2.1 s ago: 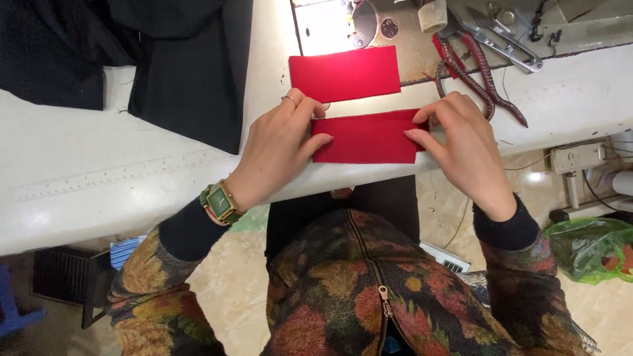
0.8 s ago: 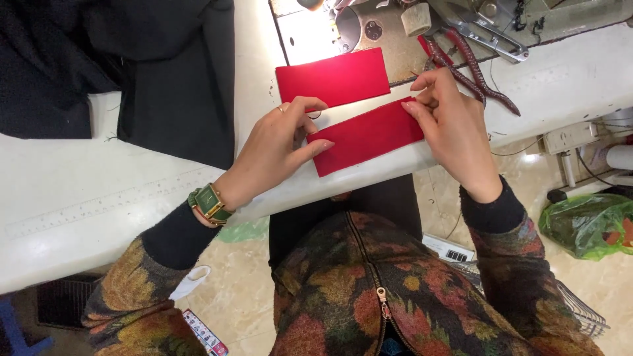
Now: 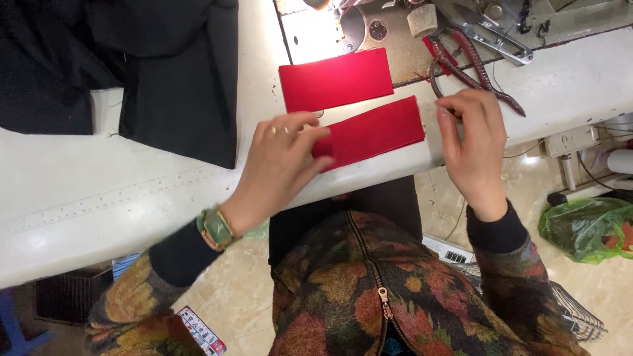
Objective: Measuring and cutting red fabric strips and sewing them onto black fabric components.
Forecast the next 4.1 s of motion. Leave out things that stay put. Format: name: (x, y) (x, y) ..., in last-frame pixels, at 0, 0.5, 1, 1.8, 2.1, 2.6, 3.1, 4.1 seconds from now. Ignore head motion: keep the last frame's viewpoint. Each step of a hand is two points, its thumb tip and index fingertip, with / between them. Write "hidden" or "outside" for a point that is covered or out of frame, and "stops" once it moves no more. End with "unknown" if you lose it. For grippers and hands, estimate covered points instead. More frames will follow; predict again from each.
red fabric rectangle: (368, 133) (347, 127) (352, 125) stops
large red-handled scissors: (458, 48) (458, 48) (458, 48) (456, 49) (453, 53) (508, 102) (493, 129) (517, 177)
left hand: (328, 161)/(327, 132) (317, 185)/(313, 140) (320, 189)/(318, 139) (363, 215)/(363, 162) (381, 187)/(379, 153) (375, 142)/(371, 130) (371, 140)/(369, 134) (356, 142)/(372, 136)
right hand: (438, 111)/(436, 102) (379, 152)/(375, 135) (385, 149)/(382, 133) (479, 92)/(478, 63) (474, 96)/(478, 72) (518, 154)/(555, 123) (503, 175)/(539, 156) (498, 225)/(523, 178)

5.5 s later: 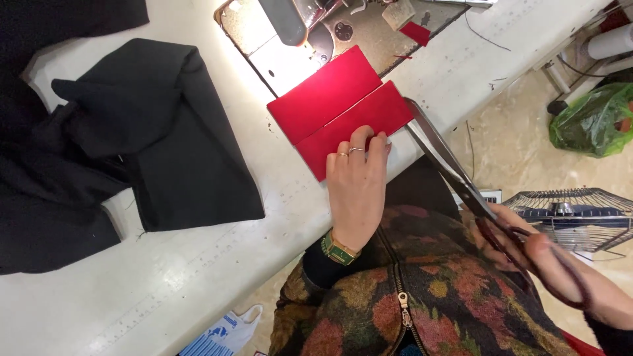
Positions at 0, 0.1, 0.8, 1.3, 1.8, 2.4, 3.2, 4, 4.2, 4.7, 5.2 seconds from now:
large red-handled scissors: (481, 208) (472, 205) (463, 198) (463, 201) (466, 201) (455, 195) (479, 132) (469, 35) (479, 54) (476, 62) (504, 106)
left hand: (381, 144)/(379, 138) (383, 144)/(380, 140) (381, 146)/(378, 147) (382, 143)/(376, 154) (383, 140)/(375, 156) (381, 148)/(376, 151) (380, 147)/(386, 143) (401, 167)/(368, 146) (400, 166)/(366, 145) (398, 167)/(366, 146) (434, 209)/(427, 202)
right hand: (547, 218)/(494, 204) (503, 233)/(481, 196) (473, 227)/(455, 195) (462, 223)/(440, 198) (476, 222)/(448, 200) (465, 219)/(435, 196) (480, 160)/(465, 140) (476, 74)/(474, 25) (481, 98)/(486, 46) (485, 111)/(489, 60) (532, 157)/(506, 117)

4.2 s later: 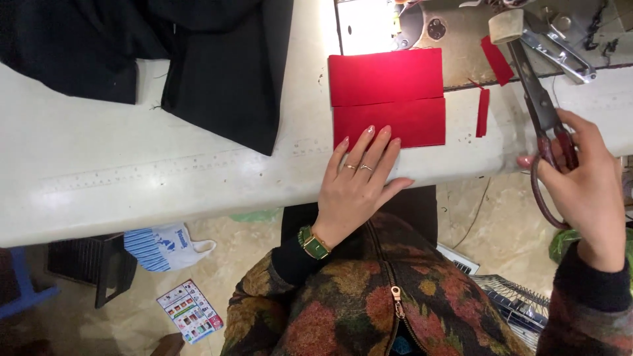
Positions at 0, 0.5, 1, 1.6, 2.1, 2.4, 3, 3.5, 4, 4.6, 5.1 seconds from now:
red fabric rectangle: (390, 124) (388, 123) (386, 123) (403, 130) (407, 130) (408, 127) (411, 125) (410, 126) (411, 124) stops
large red-handled scissors: (545, 117) (538, 123) (538, 178) (529, 251) (500, 260) (493, 246) (481, 231) (480, 232) (483, 234) (479, 227) (478, 226)
left hand: (415, 178)/(397, 139) (412, 177)/(396, 141) (423, 229)/(421, 219) (436, 193)/(424, 144) (434, 183)/(428, 143) stops
right hand: (521, 159)/(556, 113) (518, 173)/(550, 128) (534, 235)/(533, 189) (590, 304)/(496, 253) (563, 303)/(480, 279) (544, 273)/(485, 240) (488, 276)/(482, 222) (482, 266)/(479, 217) (486, 261)/(475, 219) (476, 244)/(469, 212) (480, 247)/(467, 210)

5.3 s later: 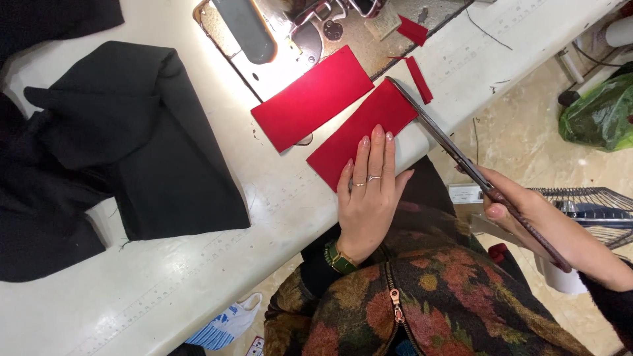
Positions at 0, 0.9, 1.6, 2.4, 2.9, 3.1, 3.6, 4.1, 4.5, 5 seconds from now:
red fabric rectangle: (362, 133) (353, 163) (353, 163) (353, 163) (353, 163) (353, 163) (353, 163) (383, 34) outside (382, 8)
red fabric rectangle: (313, 98) (313, 98) (322, 98) (277, 233) (268, 233) (264, 237) (259, 252) (261, 260) (279, 260) (279, 260)
large red-handled scissors: (478, 178) (433, 25) outside stops
black fabric garment: (109, 154) (109, 154) (172, 154) (155, 192) (155, 192) (155, 192) (155, 192) (155, 192) (155, 192) (85, 182)
left hand: (413, 164)/(389, 136) (308, 200)/(290, 186) (230, 235)/(219, 224) (254, 230)/(237, 230) (238, 226)/(191, 232) (236, 227)/(186, 233) (235, 226)/(184, 231) (256, 223)/(241, 220) (304, 210)/(293, 171) (207, 130)/(180, 101)
right hand: (480, 202)/(463, 169) (440, 36)/outside (338, 83)/(356, 74) (316, 201)/(302, 168) (316, 192)/(310, 154) (316, 191)/(309, 151) (327, 182)/(319, 149) (390, 20)/outside outside (355, 63)/(344, 45)

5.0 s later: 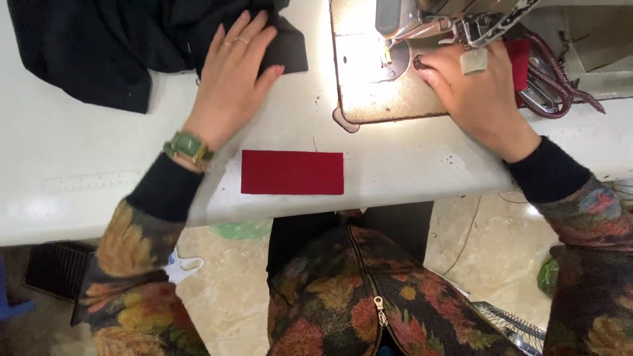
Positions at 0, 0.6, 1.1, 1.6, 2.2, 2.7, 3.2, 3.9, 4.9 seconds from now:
red fabric rectangle: (293, 172) (329, 127) (336, 112) (342, 99) (347, 92) (345, 96) (346, 95) (348, 95) (352, 69)
black fabric garment: (178, 42) (193, 40) stops
left hand: (284, 70)/(279, 36) (353, 93)/(337, 93) (370, 96)/(349, 92) (372, 81)/(352, 78) (372, 82)/(358, 83) (366, 75)/(355, 57) (368, 74)/(348, 76) (374, 75)/(359, 73) (379, 118)/(383, 88)
right hand: (424, 89)/(422, 74) (406, 53)/(421, 76) (392, 65)/(399, 50) (413, 70)/(394, 65) (392, 114)/(393, 104) (397, 107)/(394, 109) (394, 104)/(391, 108) (393, 109)/(393, 109) (403, 53)/(399, 49)

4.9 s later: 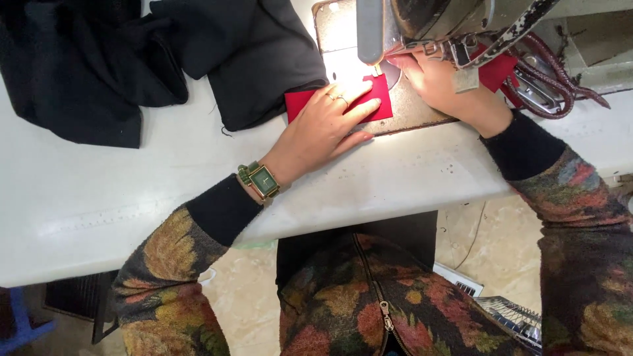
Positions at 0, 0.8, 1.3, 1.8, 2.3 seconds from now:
right hand: (395, 61)/(391, 56) (384, 59)/(378, 61) (393, 58)/(391, 62) (391, 62)/(394, 70) (394, 59)/(394, 67)

